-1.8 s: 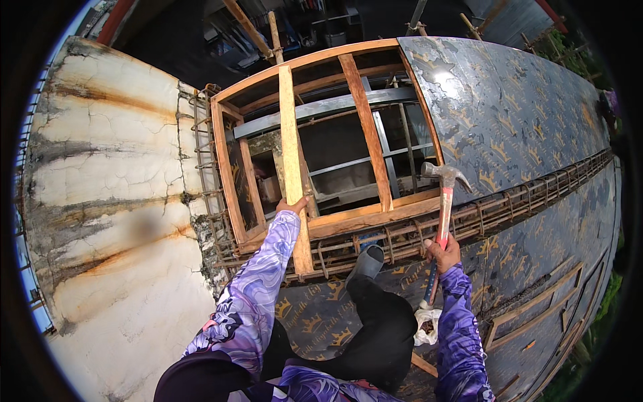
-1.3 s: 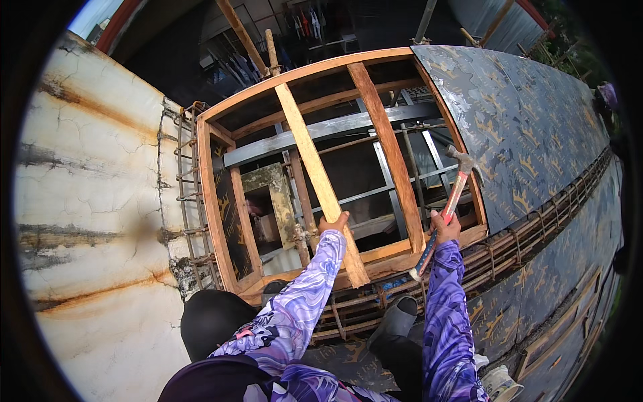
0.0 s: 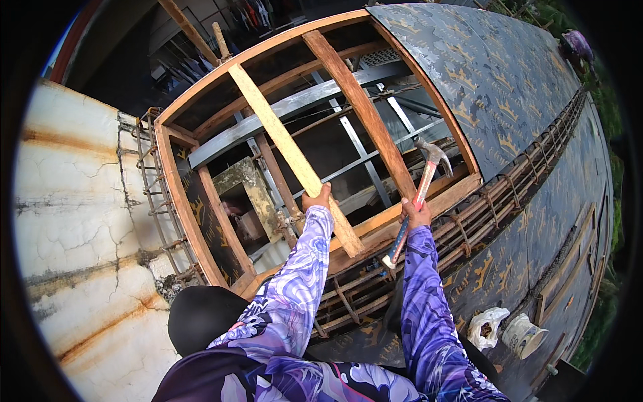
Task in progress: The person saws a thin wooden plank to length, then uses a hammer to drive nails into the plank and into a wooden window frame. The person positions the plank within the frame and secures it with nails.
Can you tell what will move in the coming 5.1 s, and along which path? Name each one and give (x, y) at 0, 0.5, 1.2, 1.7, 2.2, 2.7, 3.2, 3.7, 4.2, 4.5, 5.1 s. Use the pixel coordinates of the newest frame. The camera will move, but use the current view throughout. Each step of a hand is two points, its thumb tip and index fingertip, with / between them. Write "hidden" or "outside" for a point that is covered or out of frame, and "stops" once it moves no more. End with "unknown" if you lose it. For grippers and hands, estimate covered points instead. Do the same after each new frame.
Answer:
pale wooden plank: (290, 151) (300, 160) (314, 152) (305, 157) (308, 158) (301, 157) (297, 152) (299, 157) stops
claw hammer with red handle: (420, 193) (423, 203) (422, 214) (431, 218) (415, 226) (418, 218) (434, 208) (423, 218) (381, 240) (404, 224) (412, 228)
left hand: (328, 184)/(320, 187) (331, 178)/(319, 182) (346, 167)/(336, 171) (337, 177)/(326, 178) (334, 178)/(324, 180) (332, 180)/(319, 185) (332, 179)/(321, 185) (336, 184)/(321, 191) (325, 182)/(312, 189) (333, 185)/(317, 193) (330, 187)/(315, 193)
right hand: (404, 198)/(411, 203) (406, 207)/(413, 210) (403, 227)/(412, 226) (422, 226)/(435, 210) (411, 239)/(415, 215) (412, 232)/(417, 208) (423, 220)/(434, 199) (410, 235)/(421, 213) (389, 245)/(392, 222) (400, 240)/(403, 216) (407, 236)/(413, 215)

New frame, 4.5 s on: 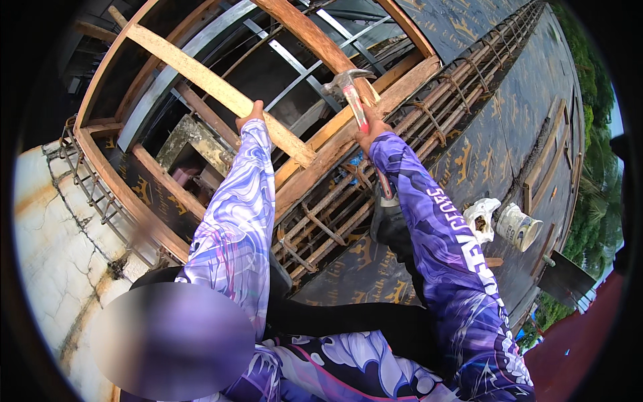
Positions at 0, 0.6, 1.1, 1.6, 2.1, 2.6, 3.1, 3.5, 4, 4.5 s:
pale wooden plank: (220, 90) (222, 92) (219, 85) (223, 93) (225, 91) (208, 94) (210, 95) (220, 99) (230, 99) (208, 107)
claw hammer with red handle: (362, 121) (373, 122) (355, 135) (360, 123) (402, 110) (329, 149) (337, 143) (347, 137) (369, 115) (322, 162)
left hand: (268, 101)/(254, 117) (265, 105)/(252, 119) (265, 108)/(248, 124) (261, 104)/(243, 123) (254, 95)/(242, 107) (244, 99)/(227, 115) (243, 102)/(225, 119) (237, 105)/(238, 113) (240, 104)/(232, 119) (230, 110)/(221, 122)
right hand: (362, 140)/(359, 112) (369, 133)/(370, 108) (355, 154)/(349, 124) (353, 139)/(356, 112) (376, 125)/(388, 98) (341, 157)/(343, 130) (339, 156)/(335, 126) (344, 146)/(346, 118) (350, 131)/(355, 104) (330, 161)/(327, 137)

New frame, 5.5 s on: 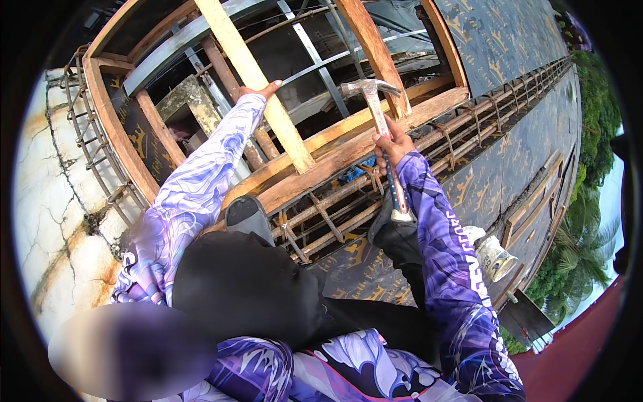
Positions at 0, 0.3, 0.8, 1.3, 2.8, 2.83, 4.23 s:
pale wooden plank: (251, 73) (242, 74) (270, 74) (241, 54) (255, 86) (253, 85) (245, 86)
claw hammer with red handle: (384, 134) (356, 156) (381, 154) (375, 134) (336, 120) (329, 120) (338, 116)
left hand: (278, 84)/(253, 92) (278, 87)/(253, 92) (284, 82)/(257, 90) (281, 86)/(257, 96) (270, 87)/(253, 95) (269, 87)/(252, 95) (263, 98)/(250, 104)
right hand: (377, 140)/(383, 117) (359, 164)/(361, 141) (363, 159)/(369, 135) (367, 148)/(376, 120) (342, 124)/(319, 123) (339, 123)/(316, 122) (351, 118)/(331, 116)

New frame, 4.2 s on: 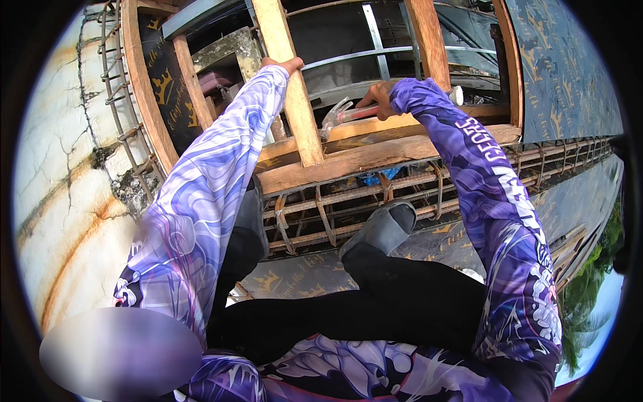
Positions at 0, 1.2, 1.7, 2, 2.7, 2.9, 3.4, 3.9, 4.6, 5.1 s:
pale wooden plank: (281, 52) (286, 57) (290, 56) (296, 59) (289, 47) (279, 37) (286, 41) (284, 39) (282, 41) (284, 36)
claw hammer with red handle: (370, 111) (369, 190) (378, 188) (395, 202) (407, 164) (388, 160) (382, 171) (378, 160) (397, 135) (403, 138)
left hand: (296, 69)/(282, 71) (314, 65)/(310, 64) (313, 66)/(304, 66) (319, 95)/(297, 83) (327, 166)/(314, 155) (313, 156)/(306, 150) (311, 103)/(300, 93) (311, 107)/(301, 94) (313, 107)/(302, 96) (316, 109)/(304, 97)
right hand: (383, 117)/(363, 108) (366, 200)/(385, 189) (378, 195)/(394, 186) (393, 211)/(411, 203) (393, 178)/(398, 180) (375, 180)/(380, 168) (374, 190)/(389, 159) (368, 171)/(383, 144) (388, 148)/(404, 121) (389, 154)/(410, 128)

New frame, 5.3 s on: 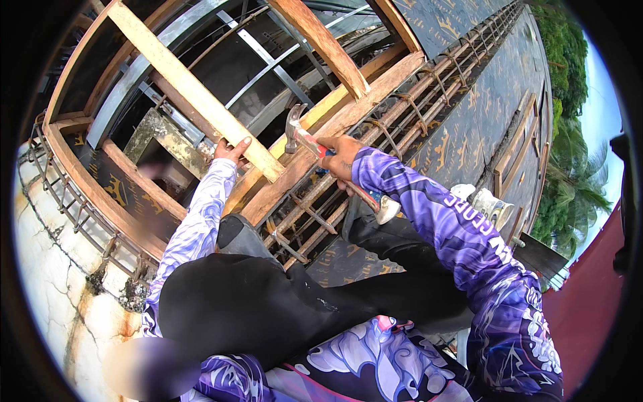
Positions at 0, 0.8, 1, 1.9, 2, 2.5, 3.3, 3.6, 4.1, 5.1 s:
pale wooden plank: (194, 90) (193, 89) (192, 92) (192, 93) (192, 92) (188, 102) (168, 127) stops
claw hammer with red handle: (321, 153) (320, 160) (322, 114) (340, 144) (350, 146) (341, 156) (227, 159) (246, 172) (239, 170) (210, 177)
left hand: (249, 137)/(233, 135) (245, 137)/(231, 135) (242, 138)/(227, 137) (234, 125)/(222, 126) (239, 123)/(228, 124) (242, 125)/(220, 130) (205, 242)/(203, 239) stops
right hand: (320, 160)/(318, 139) (316, 161)/(310, 143) (321, 126)/(322, 99) (339, 160)/(341, 134) (357, 171)/(358, 140) (362, 173)/(350, 149) (255, 156)/(228, 153) (260, 169)/(240, 165) (255, 169)/(235, 167) (239, 174)/(205, 171)

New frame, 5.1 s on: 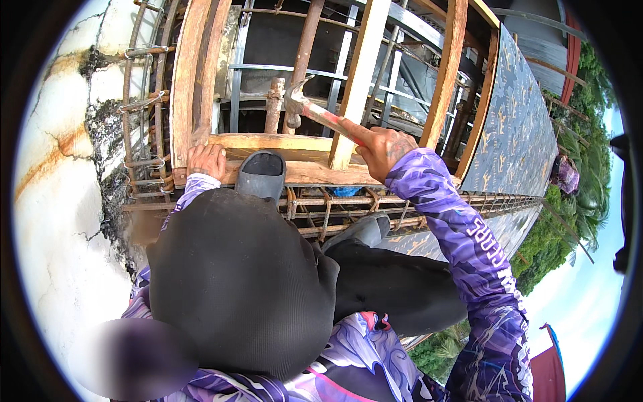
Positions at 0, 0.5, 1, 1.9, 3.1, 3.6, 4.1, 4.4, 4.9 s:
claw hammer with red handle: (342, 127) (352, 116) (350, 130) (351, 157) (454, 152) (421, 93) outside outside outside
left hand: (221, 152)/(220, 149) (218, 155)/(216, 150) (218, 153)/(216, 146) (218, 152)/(217, 144) (202, 44)/(184, 21) (203, 33)/(188, 7) (205, 26)/(185, 6) (205, 28)/(186, 7) (207, 31)/(190, 9)
right hand: (364, 150)/(344, 119) (364, 141)/(352, 105) (363, 156)/(347, 120) (365, 182)/(348, 147) (451, 184)/(454, 174) (413, 114)/(411, 107) outside outside outside

